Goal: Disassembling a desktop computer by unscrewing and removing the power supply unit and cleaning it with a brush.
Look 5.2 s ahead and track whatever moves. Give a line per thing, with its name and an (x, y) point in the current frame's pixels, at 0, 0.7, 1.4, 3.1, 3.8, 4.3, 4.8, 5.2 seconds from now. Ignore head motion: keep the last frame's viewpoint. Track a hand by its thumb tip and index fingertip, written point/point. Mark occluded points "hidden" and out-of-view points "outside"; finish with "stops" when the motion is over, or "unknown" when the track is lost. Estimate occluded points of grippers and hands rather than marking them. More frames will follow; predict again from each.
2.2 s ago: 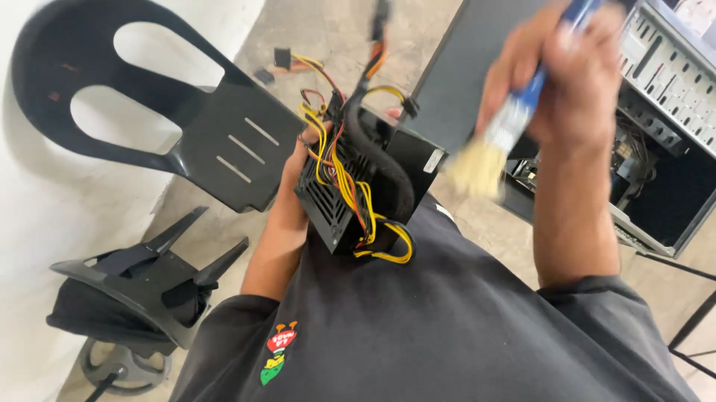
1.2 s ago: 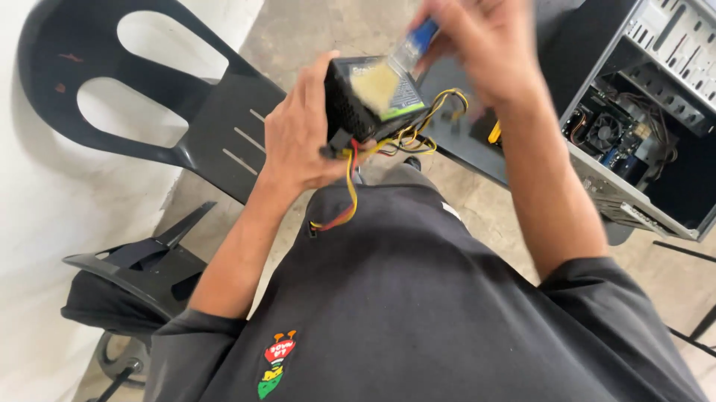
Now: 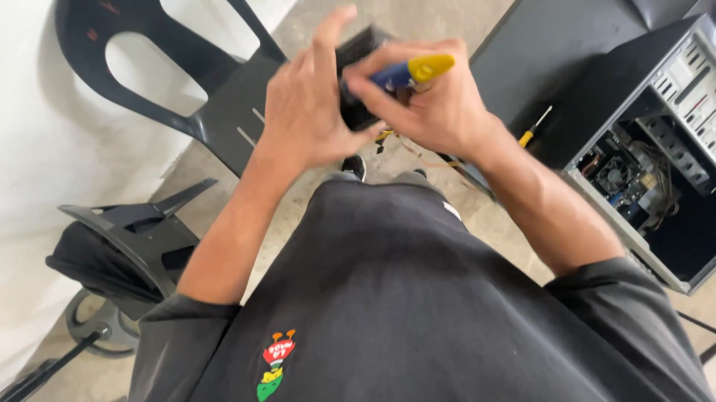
black power supply unit with cables: (364, 73) (348, 72) (369, 69) hidden outside outside outside hidden
blue and yellow paintbrush: (394, 76) (346, 146) (321, 221) (516, 129) (534, 166) (618, 132) outside (592, 123)
left hand: (389, 124)/(351, 22) (355, 78)/(305, 25) (369, 53)/(305, 5) unknown
right hand: (354, 83)/(360, 83) (359, 100)/(378, 105) (323, 223)/(319, 225) (507, 121)/(504, 130) (526, 153)/(520, 157) unknown

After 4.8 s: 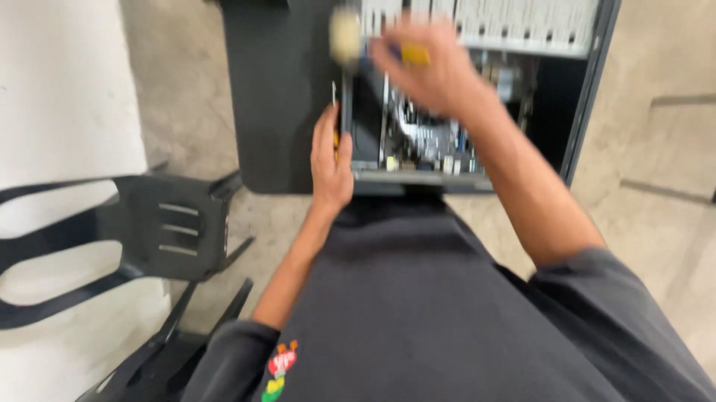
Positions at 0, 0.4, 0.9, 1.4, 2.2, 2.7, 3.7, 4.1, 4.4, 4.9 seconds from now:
blue and yellow paintbrush: (380, 47) (376, 96) (379, 108) (388, 87) (383, 129) (412, 120) (377, 118) (369, 140) (384, 83) (443, 133)
left hand: (346, 138)/(336, 110) (347, 140)/(342, 117) (345, 136)/(342, 119) (344, 137)/(341, 121) (339, 137)/(343, 119) (340, 135)/(341, 121) (340, 137)/(343, 122) (341, 137)/(342, 123) (340, 137)/(342, 122) (359, 133)/(348, 109)
right hand: (380, 75)/(382, 92) (362, 103)/(360, 92) (364, 113)/(362, 111) (381, 94)/(378, 96) (363, 135)/(360, 134) (394, 90)/(389, 98) (378, 115)/(381, 116) (376, 122)/(371, 125) (389, 78)/(379, 81) (375, 111)/(380, 118)

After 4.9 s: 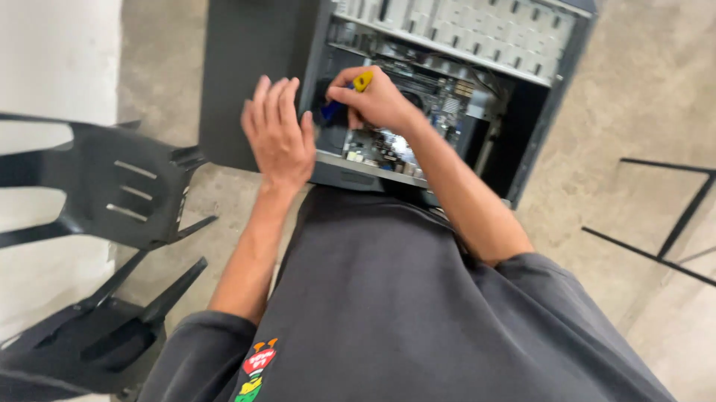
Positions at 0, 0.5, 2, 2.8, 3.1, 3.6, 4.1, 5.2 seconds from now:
blue and yellow paintbrush: (341, 98) (481, 149) (260, 51) (269, 56) (315, 119) stops
yellow-handled screwdriver: (286, 115) (286, 115) (286, 115) (286, 115) (286, 115) (272, 98) (386, 141) (482, 81)
left hand: (307, 111)/(299, 85) (403, 135)/(394, 130) (294, 124)/(285, 107) (296, 108)/(285, 100) (293, 102)/(283, 102) (270, 81)/(272, 78) (390, 140)/(395, 67) (473, 95)/(476, 94)
right hand: (329, 94)/(334, 102) (455, 150)/(452, 135) (362, 225)/(362, 231) (371, 228)/(370, 229) (368, 211)/(371, 211) (365, 216)/(369, 212) (382, 190)/(380, 185) (484, 87)/(489, 70)

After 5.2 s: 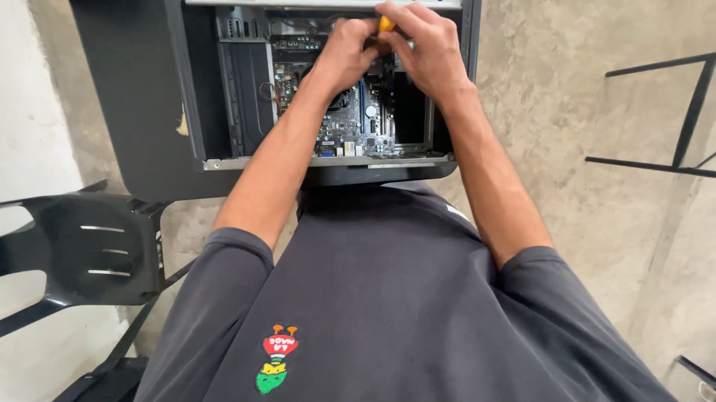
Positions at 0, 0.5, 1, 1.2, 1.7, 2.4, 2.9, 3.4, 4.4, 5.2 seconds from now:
yellow-handled screwdriver: (385, 25) (393, 29) (393, 29) (400, 48) (403, 51) (398, 48) (395, 46) (395, 48) (398, 38) (412, 52)
left hand: (387, 45)/(390, 43) (392, 52)/(398, 53) (394, 52)/(393, 51) (406, 61)/(408, 55) (398, 58)/(401, 48) (406, 66)/(400, 48) (403, 63)/(399, 57) (408, 65)/(404, 60) (391, 62)/(392, 54) (390, 66)/(394, 61)
right hand: (385, 30)/(381, 8) (393, 30)/(389, 18) (393, 33)/(390, 16) (397, 32)/(416, 33) (406, 63)/(408, 32) (386, 53)/(416, 39) (409, 45)/(414, 40) (403, 44)/(419, 44) (407, 48)/(409, 35) (432, 51)/(428, 47)

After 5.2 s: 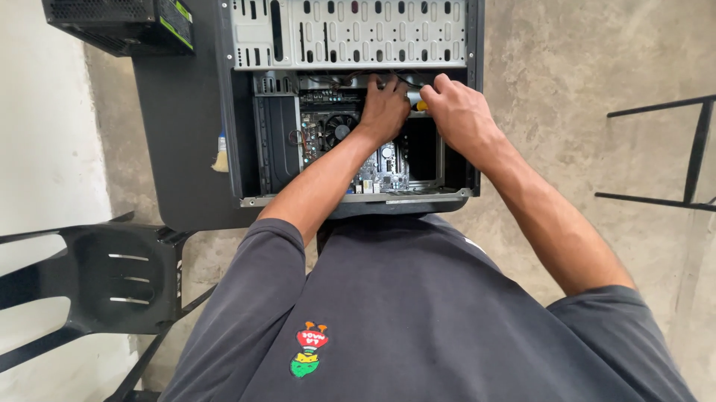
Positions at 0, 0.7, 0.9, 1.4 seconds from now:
yellow-handled screwdriver: (421, 106) (447, 108) stops
left hand: (400, 115)/(404, 111) (396, 121)/(399, 104) (399, 111)/(402, 101) (398, 109)/(403, 89)
right hand: (438, 105)/(435, 102) (455, 115)/(457, 108) stops

